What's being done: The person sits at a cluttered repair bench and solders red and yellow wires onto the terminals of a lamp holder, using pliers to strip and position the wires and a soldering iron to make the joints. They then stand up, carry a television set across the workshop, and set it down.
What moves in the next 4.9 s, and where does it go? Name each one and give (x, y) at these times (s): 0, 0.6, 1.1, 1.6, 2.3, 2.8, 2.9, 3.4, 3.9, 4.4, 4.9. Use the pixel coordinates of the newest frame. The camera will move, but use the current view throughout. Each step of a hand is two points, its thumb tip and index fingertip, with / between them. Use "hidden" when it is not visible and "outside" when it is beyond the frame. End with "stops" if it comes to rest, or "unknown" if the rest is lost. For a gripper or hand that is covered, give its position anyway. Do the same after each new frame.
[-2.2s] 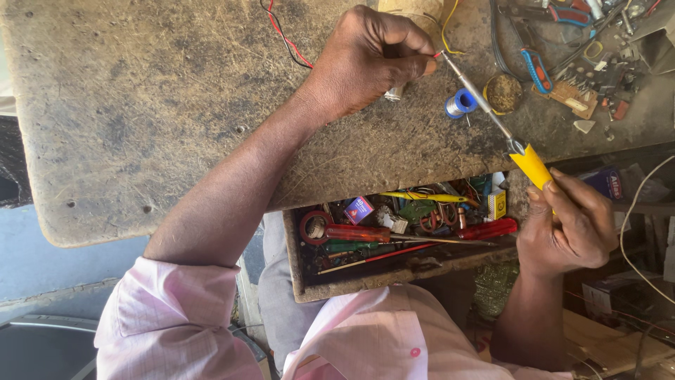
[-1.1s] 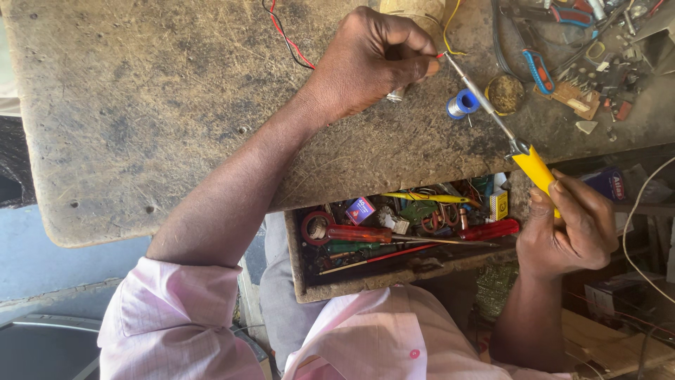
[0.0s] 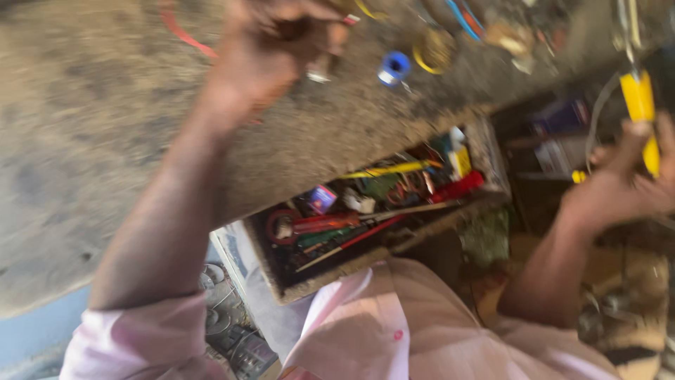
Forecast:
yellow-handled soldering iron: (635, 80) (595, 22) (584, 26) stops
red and black twisted wire: (181, 34) (178, 38) (178, 37) (179, 40) (183, 38) (183, 41) (177, 38) (170, 29) (169, 31) (183, 39) (182, 50)
round yellow flux tin: (433, 52) (433, 52) (433, 52) hidden hidden (434, 48) (433, 48) (384, 40) (369, 46) (368, 42) (442, 38)
left hand: (338, 31)/(344, 26) (335, 46)/(346, 34) (345, 50)/(355, 45) (345, 53)/(352, 48) (347, 50)/(353, 45) (348, 43)/(353, 38) (349, 42)/(353, 38) (353, 41)/(348, 31) (351, 39)/(345, 30) (349, 34)/(346, 33) (336, 23)/(331, 15)
right hand: (637, 127)/(650, 116) (600, 66)/(612, 53) (431, 73)/(437, 59) (377, 49)/(373, 42) (391, 49)/(393, 38) (429, 79)/(460, 49) (426, 75)/(457, 47) (373, 69)/(401, 13) (360, 77)/(381, 20) (355, 75)/(381, 19) (425, 66)/(456, 30)

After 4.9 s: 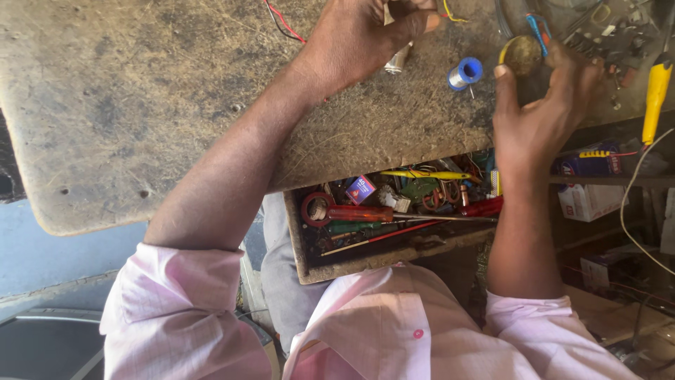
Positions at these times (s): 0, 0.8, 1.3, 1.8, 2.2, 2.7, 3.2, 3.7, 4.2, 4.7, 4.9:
red and black twisted wire: (281, 19) outside outside outside outside outside outside outside outside outside outside
white lamp holder with metal end: (397, 58) (405, 35) outside outside outside outside outside outside outside outside outside
left hand: (432, 20)/(428, 12) outside outside outside outside outside outside (439, 3)/outside outside outside outside
right hand: (499, 79)/(542, 49) (373, 73)/(424, 25) (432, 19)/outside (445, 0)/outside outside outside (446, 1)/outside (444, 5)/outside (445, 5)/outside (480, 18)/outside (583, 67)/(647, 57)

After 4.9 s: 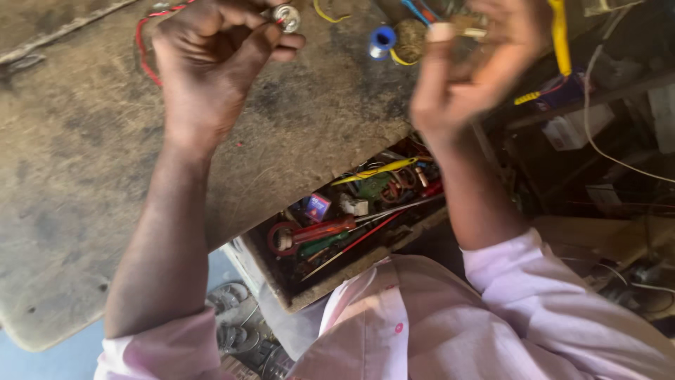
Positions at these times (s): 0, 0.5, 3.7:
yellow-handled soldering iron: (557, 8) (551, 9) (500, 126)
red and black twisted wire: (140, 42) (135, 60) hidden
right hand: (445, 34)/(492, 7) (545, 57)/(566, 45) (542, 136)/(537, 147)

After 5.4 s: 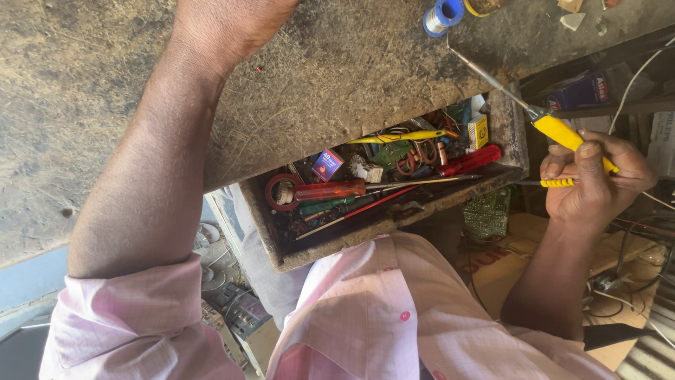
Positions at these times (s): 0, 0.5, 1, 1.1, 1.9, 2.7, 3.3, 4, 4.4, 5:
yellow-handled soldering iron: (542, 122) (545, 121) (548, 118) (567, 112) (545, 54) (520, 53) (512, 60) (501, 68) (497, 68) (490, 73)
right hand: (584, 148)/(580, 149) (589, 144)/(584, 147) (597, 148)/(601, 141) (611, 145)/(609, 139) (578, 95)/(601, 86) (553, 90)/(573, 80) (536, 101)/(558, 90) (529, 110)/(540, 102) (520, 108)/(534, 103) (513, 118)/(527, 106)

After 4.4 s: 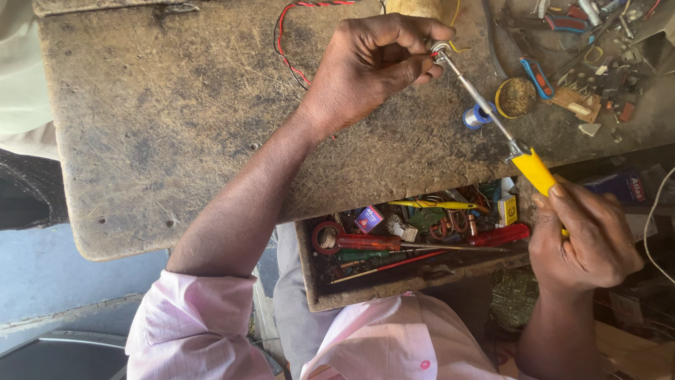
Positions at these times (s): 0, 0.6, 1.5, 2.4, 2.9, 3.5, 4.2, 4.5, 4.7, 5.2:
left hand: (422, 60)/(429, 56) (424, 65)/(428, 63) (425, 65)/(431, 62) (421, 69)/(429, 64) (423, 70)/(431, 64) (425, 70)/(431, 66) (422, 72)/(427, 70) (421, 72)/(429, 71) (422, 74)/(427, 72) (425, 69)/(432, 67)
right hand: (544, 193)/(556, 189) (538, 199)/(549, 191) (535, 202)/(548, 194) (534, 203)/(549, 194) (537, 204)/(553, 196) stops

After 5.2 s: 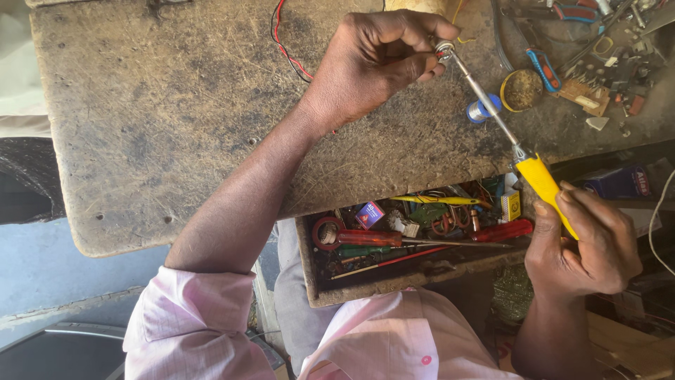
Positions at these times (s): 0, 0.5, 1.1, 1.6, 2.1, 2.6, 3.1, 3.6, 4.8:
yellow-handled soldering iron: (527, 163) (522, 162) (513, 163) (510, 163) stops
right hand: (545, 201)/(564, 193) (539, 201)/(559, 193) (526, 200)/(539, 196) (526, 200)/(538, 193) (524, 201)/(536, 192) (523, 199)/(537, 193) stops

